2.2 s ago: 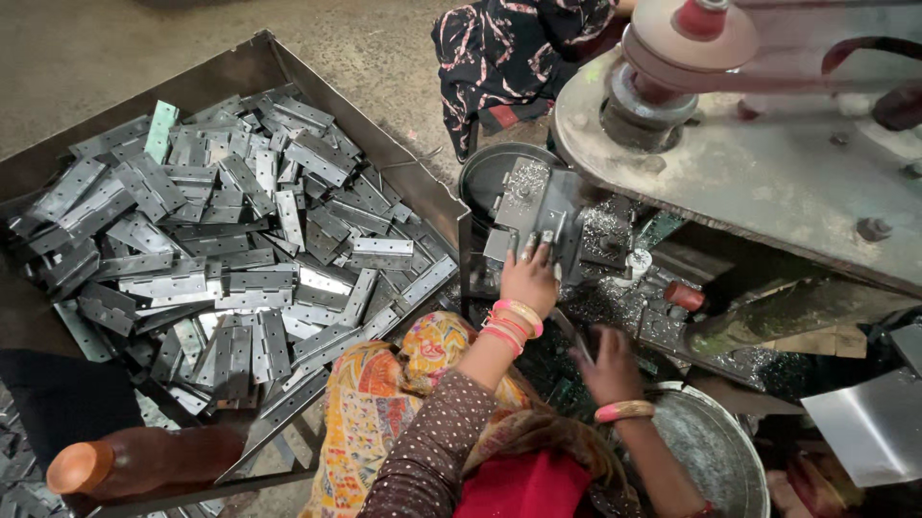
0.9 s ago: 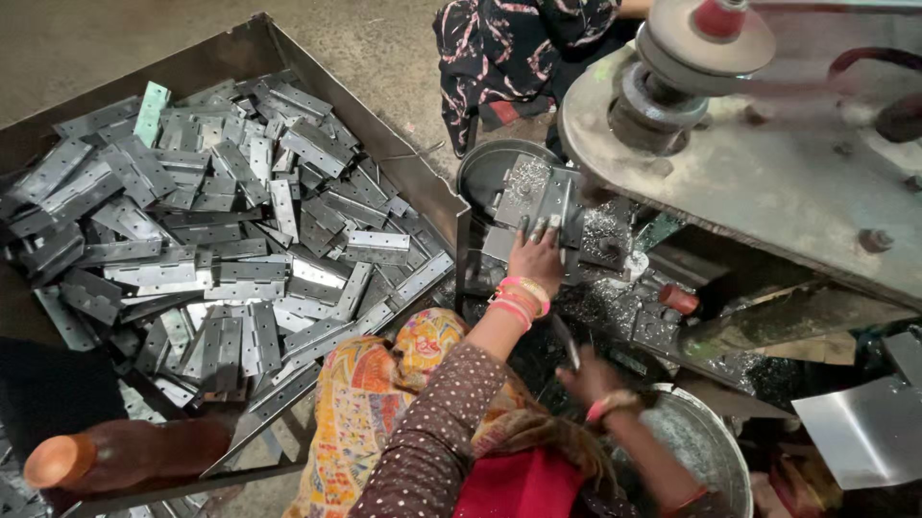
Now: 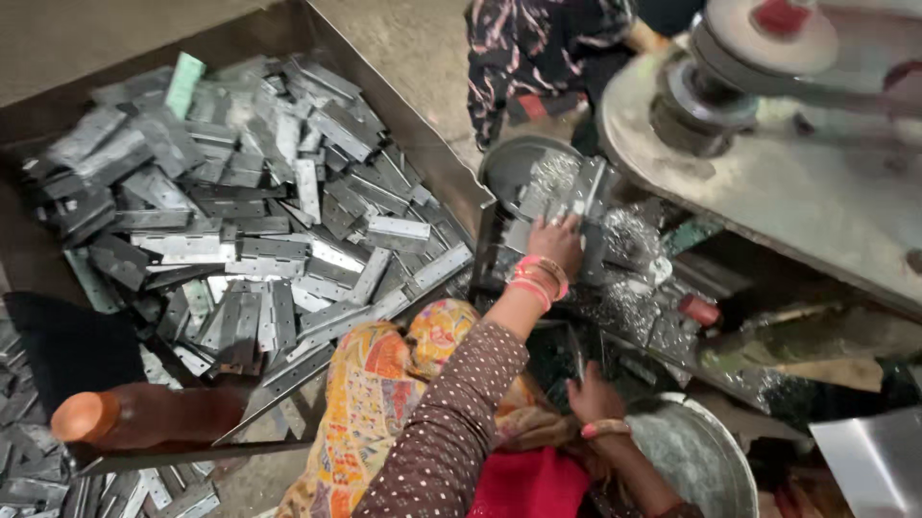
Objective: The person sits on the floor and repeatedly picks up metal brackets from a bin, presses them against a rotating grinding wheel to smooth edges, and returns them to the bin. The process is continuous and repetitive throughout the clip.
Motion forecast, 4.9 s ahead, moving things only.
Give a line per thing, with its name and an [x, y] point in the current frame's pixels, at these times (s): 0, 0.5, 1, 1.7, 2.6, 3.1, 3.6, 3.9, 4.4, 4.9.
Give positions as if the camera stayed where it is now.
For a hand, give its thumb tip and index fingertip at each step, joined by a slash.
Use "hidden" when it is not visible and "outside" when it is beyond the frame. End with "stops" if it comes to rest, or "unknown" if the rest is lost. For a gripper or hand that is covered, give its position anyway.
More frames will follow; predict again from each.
steel hinge: [370, 275] [370, 275] [379, 267] [371, 253] [552, 236] [571, 228] [570, 226] [576, 226] [575, 215] [577, 213]
metal machine lever: [576, 353] [596, 352] [620, 344] [613, 342] [580, 335] [580, 331] [570, 357] [582, 335] [578, 350] [570, 358]
left hand: [575, 248]/[574, 247] [587, 252]/[585, 235] [387, 270]/[385, 261] [389, 254]/[382, 248] [549, 269]/[559, 238] [576, 268]/[571, 248] [550, 257]/[546, 253] [567, 266]/[563, 250] [567, 259]/[563, 252] [559, 267]/[561, 258]
right hand: [567, 377]/[590, 361] [584, 376]/[606, 354] [608, 367]/[637, 353] [604, 369]/[631, 357] [567, 364]/[592, 357] [569, 359]/[596, 346] [562, 377]/[580, 368] [572, 365]/[597, 354] [569, 372]/[592, 362] [561, 379]/[580, 371]

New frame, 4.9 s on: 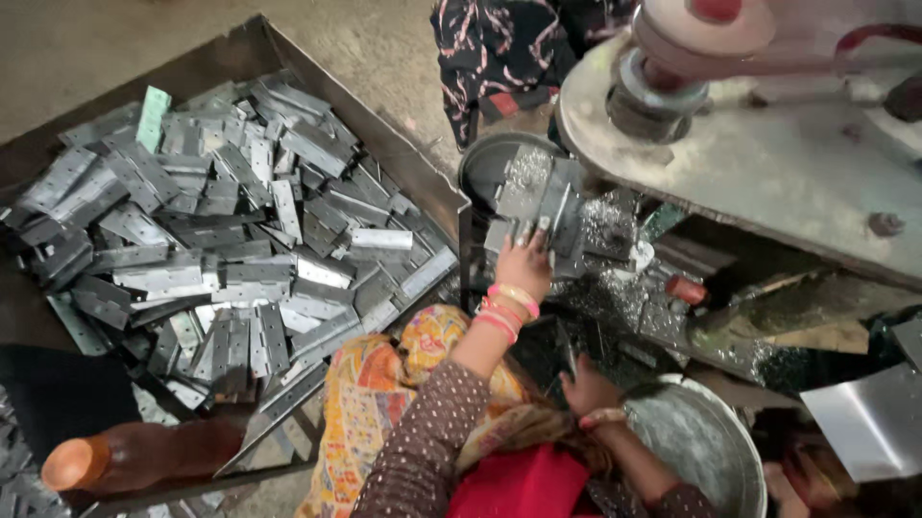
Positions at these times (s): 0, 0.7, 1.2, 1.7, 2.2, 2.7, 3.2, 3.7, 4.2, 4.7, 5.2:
steel hinge: [555, 209] [556, 195] [552, 190] [553, 270] [520, 237] [515, 247] [554, 229] [552, 224] [555, 208] [554, 198] [553, 192]
metal machine lever: [568, 351] [570, 347] [566, 359] [571, 331] [572, 334] [569, 330] [578, 336] [566, 349] [567, 348] [571, 350] [580, 334]
left hand: [546, 262]/[547, 253] [558, 252]/[557, 240] [555, 229]/[552, 232] [554, 298]/[553, 280] [556, 263]/[559, 246] [535, 295]/[522, 273] [552, 261]/[549, 245] [550, 265]/[549, 253] [554, 247]/[550, 234] [558, 250]/[559, 237] [556, 242]/[555, 227]
right hand: [560, 373]/[579, 363] [563, 372]/[585, 352] [556, 378]/[578, 360] [582, 339]/[607, 320] [578, 345]/[601, 326] [575, 347]/[594, 329] [569, 353]/[592, 335] [558, 376]/[584, 352] [559, 378]/[575, 366] [565, 367]/[584, 356] [570, 365]/[593, 350]

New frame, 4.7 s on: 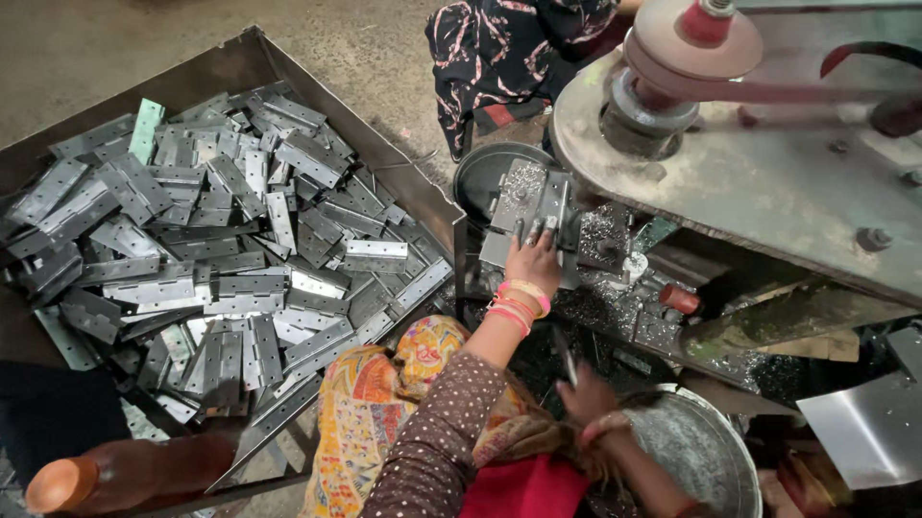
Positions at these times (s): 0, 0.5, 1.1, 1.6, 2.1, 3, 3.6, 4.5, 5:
steel hinge: [376, 255] [376, 255] [376, 255] [395, 243] [425, 247] [550, 234] [550, 234] [546, 207] [548, 203]
metal machine lever: [566, 360] [575, 343] [600, 355] [616, 359] [592, 354] [571, 343] [565, 363] [575, 344] [575, 344]
left hand: [553, 260]/[553, 247] [550, 252]/[550, 237] [510, 265]/[507, 250] [415, 256]/[420, 248] [411, 261]/[408, 235] [557, 271]/[549, 257] [552, 272]/[547, 257] [554, 255]/[553, 244] [555, 265]/[548, 253]
right hand: [561, 377]/[579, 365] [565, 375]/[588, 359] [589, 376]/[612, 359] [612, 385]/[634, 372] [585, 377]/[609, 366] [561, 370]/[585, 357] [557, 385]/[578, 374] [566, 372]/[590, 361] [568, 378]/[588, 360]

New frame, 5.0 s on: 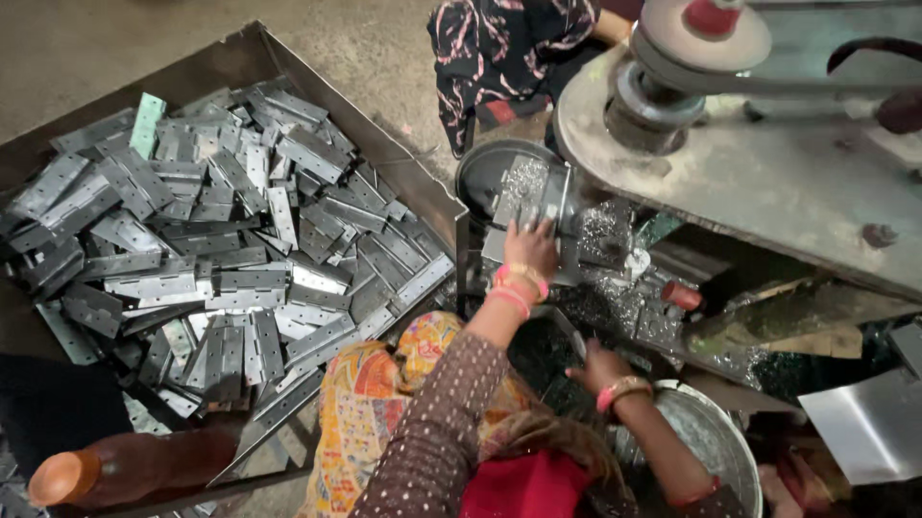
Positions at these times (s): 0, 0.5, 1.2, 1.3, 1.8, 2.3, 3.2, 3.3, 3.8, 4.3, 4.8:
steel hinge: [550, 199] [549, 199] [554, 250] [521, 258] [539, 258] [549, 226] [551, 214] [548, 203] [548, 197] hidden hidden
metal machine lever: [576, 340] [570, 351] [569, 338] [570, 337] [570, 334] [561, 356] [572, 341] [566, 354] [572, 347] [593, 347] [621, 342]
left hand: [557, 260]/[550, 249] [551, 243]/[548, 240] [561, 258]/[555, 238] [572, 250]/[568, 236] [553, 292]/[541, 268] [546, 269]/[541, 262] [550, 263]/[549, 253] [557, 252]/[551, 249] [548, 249]/[547, 234] [542, 270]/[542, 255] [300, 281]/[300, 262]
right hand: [570, 374]/[589, 356] [561, 372]/[581, 361] [559, 361]/[581, 347] [558, 363]/[579, 347] [559, 361]/[584, 347] [554, 380]/[573, 368] [563, 373]/[585, 362] [561, 376]/[581, 370] [562, 373]/[584, 364] [578, 370]/[604, 362] [605, 367]/[629, 354]

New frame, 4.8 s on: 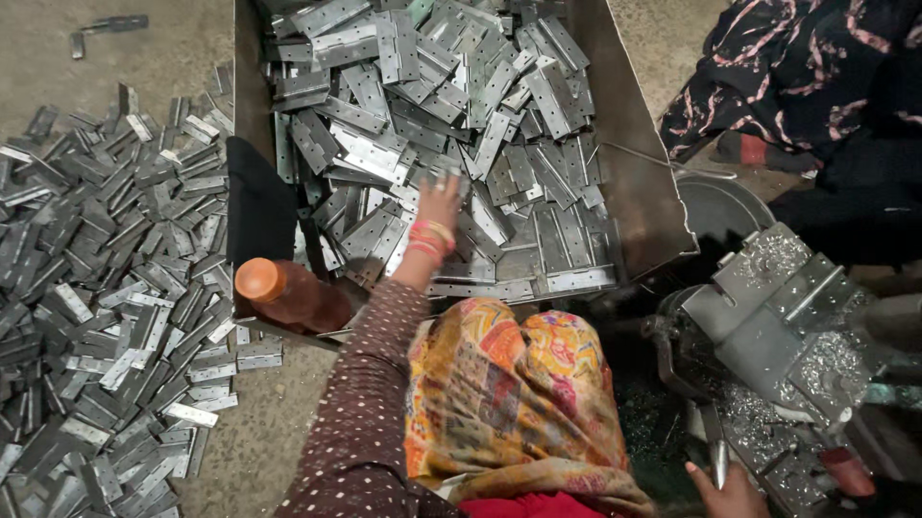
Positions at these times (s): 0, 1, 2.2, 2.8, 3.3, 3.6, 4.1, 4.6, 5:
steel hinge: hidden [463, 212] [762, 313] [763, 314] [766, 314] [768, 302] [774, 291] [773, 278] [781, 284]
metal machine lever: [716, 449] [704, 440] [666, 416] [670, 413] [676, 413] [650, 422] [646, 423] [662, 419] [657, 419]
left hand: [455, 201]/[463, 184] [456, 215]/[461, 202] [708, 349]/[709, 330] [703, 360]/[706, 336] [703, 346]/[706, 334] [708, 331]/[713, 314] [722, 334]/[730, 315] [729, 315]/[732, 303] [728, 319]/[723, 310]
right hand: [682, 459]/[714, 465] [677, 449]/[710, 463] [640, 432]/[665, 442] [641, 433]/[672, 440] [644, 426]/[678, 432] [627, 438]/[654, 435] [633, 437]/[656, 441] [639, 437]/[665, 445] [632, 431]/[661, 436]

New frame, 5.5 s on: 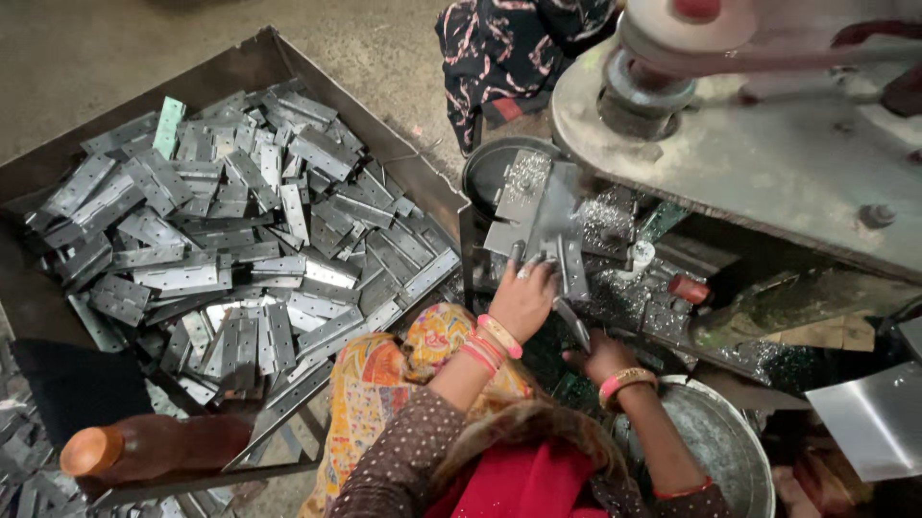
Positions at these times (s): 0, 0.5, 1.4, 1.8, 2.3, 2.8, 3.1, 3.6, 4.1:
steel hinge: [556, 268] [534, 228] [555, 225] [556, 211] [555, 202] [557, 193] [558, 188] hidden hidden
metal machine lever: [578, 328] [577, 329] [571, 352] [572, 355] [577, 346] [582, 338] [580, 356] [629, 321] [639, 323]
left hand: [551, 291]/[555, 273] [543, 244]/[536, 236] [556, 262]/[551, 251] [559, 245]/[551, 240] [560, 249]/[558, 234] [557, 245]/[556, 236] [563, 258]/[563, 245] [344, 306]/[338, 296] [314, 321]/[304, 315]
right hand: [567, 356]/[592, 344] [566, 356]/[591, 347] [567, 378]/[590, 358] [571, 372]/[589, 362] [573, 369]/[593, 362] [573, 371]/[598, 360] [567, 373]/[584, 369] [614, 345]/[634, 335] [619, 343]/[642, 331]

